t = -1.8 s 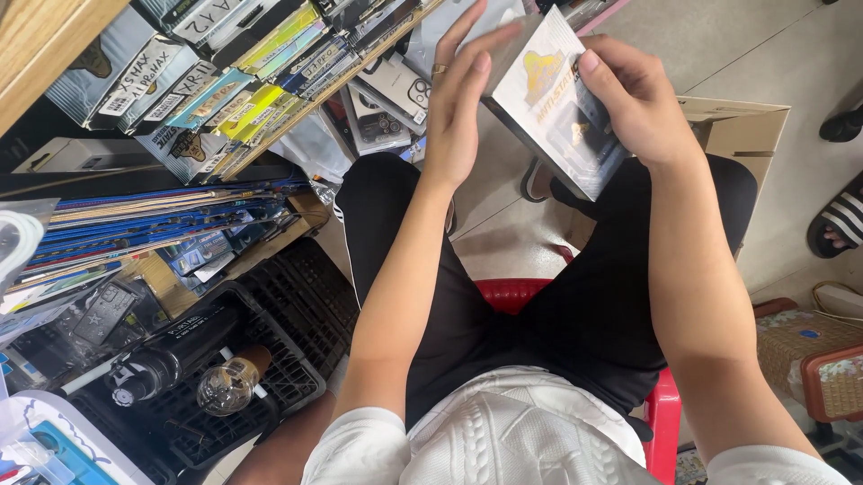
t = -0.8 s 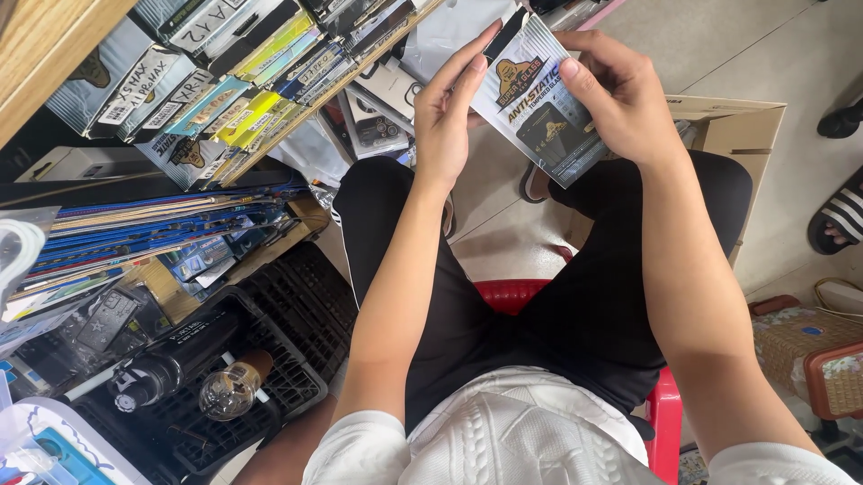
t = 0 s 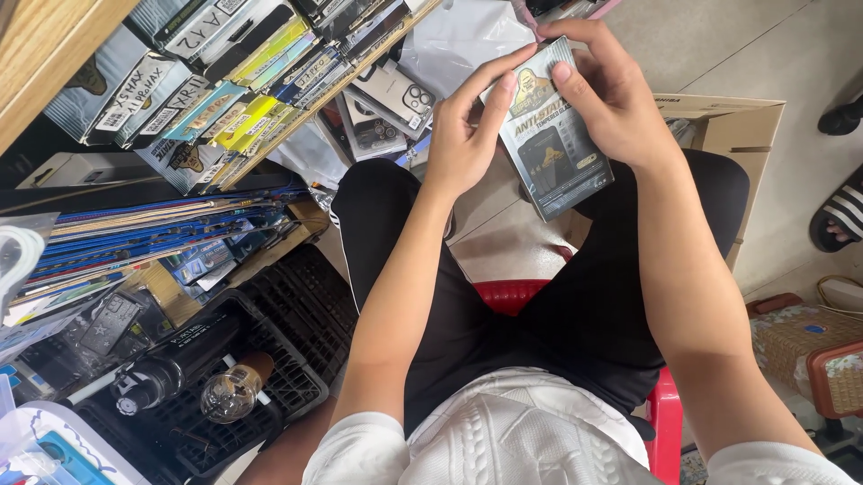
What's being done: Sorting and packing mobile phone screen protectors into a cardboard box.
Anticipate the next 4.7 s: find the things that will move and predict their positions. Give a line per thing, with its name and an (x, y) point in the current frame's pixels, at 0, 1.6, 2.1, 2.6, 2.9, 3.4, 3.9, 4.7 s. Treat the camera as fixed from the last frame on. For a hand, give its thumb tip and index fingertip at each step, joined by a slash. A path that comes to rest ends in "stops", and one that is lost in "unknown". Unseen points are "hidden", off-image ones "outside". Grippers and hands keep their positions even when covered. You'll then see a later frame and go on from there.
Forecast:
silver anti-static screen protector box: (550, 129) hidden (650, 234) hidden hidden hidden hidden hidden
blue-silver anti-static screen protector box: (186, 162) (186, 162) (186, 162) (186, 162) (186, 162) (186, 162) (186, 162) (232, 203)
left hand: (512, 81)/(532, 46) (515, 72)/(501, 28) (539, 75)/(525, 34) (518, 81)/(496, 40) (483, 79)/(466, 42) (172, 171)/(250, 153) (200, 172)/(240, 163) (255, 250)/(272, 250)

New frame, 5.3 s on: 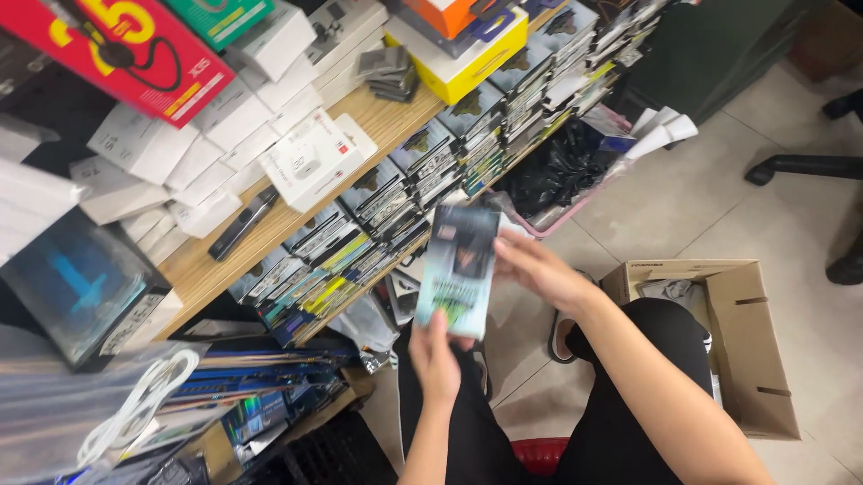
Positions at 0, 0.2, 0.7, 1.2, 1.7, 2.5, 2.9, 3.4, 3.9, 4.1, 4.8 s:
blue-silver anti-static screen protector box: (458, 269) (516, 196) (529, 200) (534, 201) (573, 179) (534, 198) (565, 187) (571, 197) (618, 214) (631, 196) (721, 314)
stack of white protector sleeves: hidden hidden hidden hidden hidden hidden hidden hidden (534, 251) (532, 244) (500, 212)
left hand: (437, 313)/(451, 314) (471, 230)/(493, 240) (483, 233)/(497, 218) (492, 238)/(498, 218) (506, 221)/(485, 200) (478, 223)/(507, 227) (489, 219)/(503, 229) (491, 225)/(522, 226) (512, 227)/(532, 235) (530, 231)/(526, 233) (486, 209)/(469, 215)
right hand: (498, 240)/(473, 232) (548, 185)/(550, 184) (556, 179)/(546, 188) (562, 185)/(553, 188) (606, 175)/(593, 182) (541, 215)/(559, 212) (578, 195)/(584, 186) (544, 221)/(567, 181) (592, 205)/(609, 186) (617, 183)/(606, 164) (713, 302)/(713, 302)

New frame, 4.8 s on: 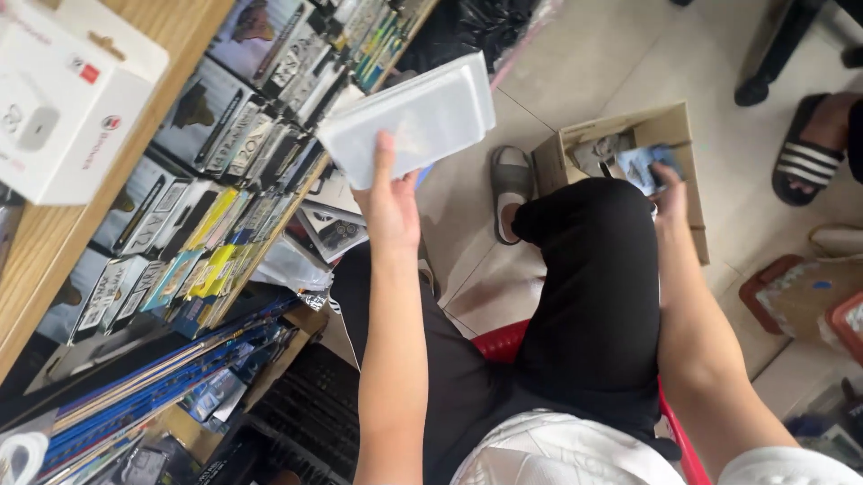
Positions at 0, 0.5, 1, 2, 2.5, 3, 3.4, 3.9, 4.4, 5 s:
blue-silver anti-static screen protector box: (647, 167) (649, 202) stops
stack of white protector sleeves: (407, 121) (446, 178) (519, 154) (505, 213) (486, 314) (490, 384) (471, 340) (496, 338) (490, 329) (501, 332)
open cardboard box: (627, 175) (627, 175) (649, 184) (640, 211) (668, 238) (695, 296) stops
left hand: (385, 125)/(366, 130) (427, 140)/(432, 142) (515, 103)/(499, 125) (514, 168)/(507, 170) (494, 294)/(469, 265) (484, 368)/(488, 342) (485, 332)/(461, 292) (511, 336)/(478, 287) (496, 333)/(468, 286) (522, 328)/(515, 303)
right hand: (647, 163)/(646, 162) (615, 216)/(616, 220) (597, 216)/(605, 212) (593, 254)/(599, 258) (604, 282)/(604, 267) (632, 188)/(641, 172) (488, 300)/(487, 274) (509, 296)/(509, 274) (543, 243)/(547, 225) (536, 257)/(531, 262)

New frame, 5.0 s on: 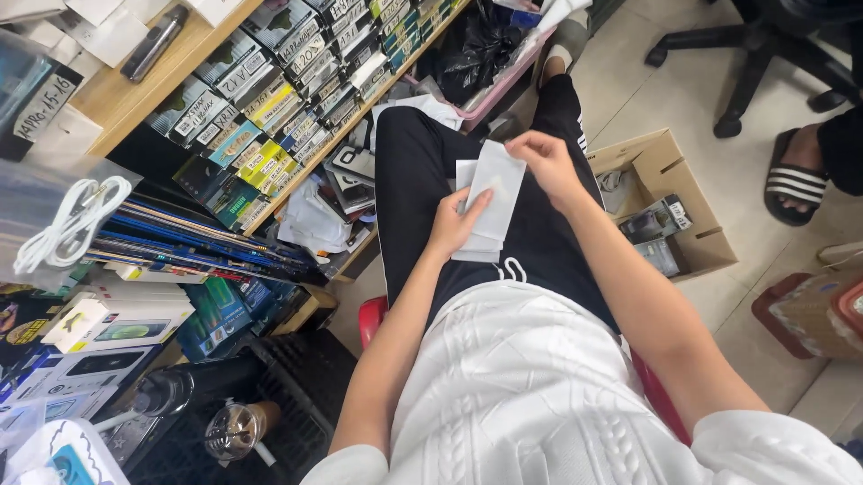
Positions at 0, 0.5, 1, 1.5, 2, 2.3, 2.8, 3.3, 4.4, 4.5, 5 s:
black screen protector with gold logo: hidden (507, 126) (549, 118) (497, 151) (483, 144) (486, 146) (492, 150) (486, 148) (488, 148) (487, 149) (481, 152)
left hand: (495, 193)/(494, 188) (483, 187)/(483, 185) (482, 181)/(484, 182) (482, 184)/(483, 182) (464, 183)/(474, 187) (470, 184)/(476, 189) (476, 183)/(482, 188) (468, 183)/(477, 188) (467, 186)/(468, 177) stops
right hand: (509, 143)/(505, 148) (506, 137)/(503, 143) (567, 105)/(561, 120) (510, 136)/(523, 109) (475, 184)/(458, 163) (483, 173)/(470, 155) (498, 141)/(518, 104) (475, 177)/(461, 159) (480, 188)/(458, 172) (484, 174)/(465, 157) (485, 170)/(477, 136)

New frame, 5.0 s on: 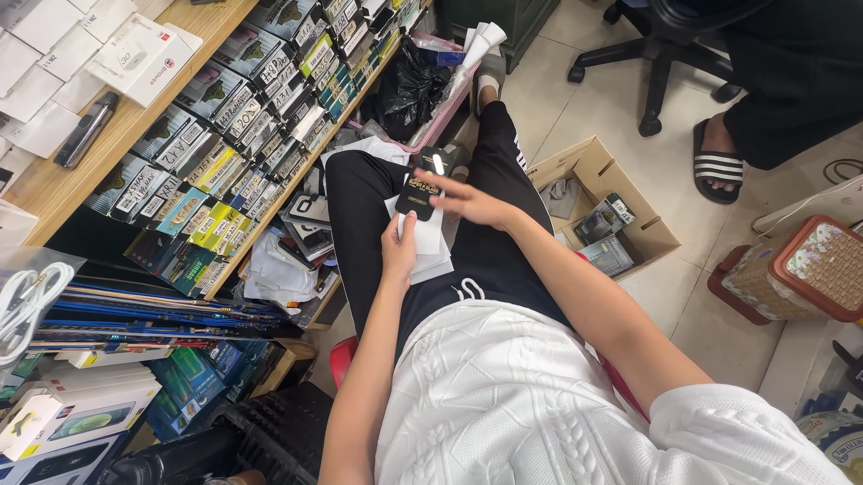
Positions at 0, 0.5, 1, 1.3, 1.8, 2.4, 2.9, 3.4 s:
right hand: (428, 198)/(417, 168) (433, 179)/(428, 151) (426, 223)/(405, 207) (426, 202)/(410, 188) (426, 200)/(415, 170) (437, 174)/(436, 144) (420, 224)/(402, 197) (433, 182)/(433, 145)

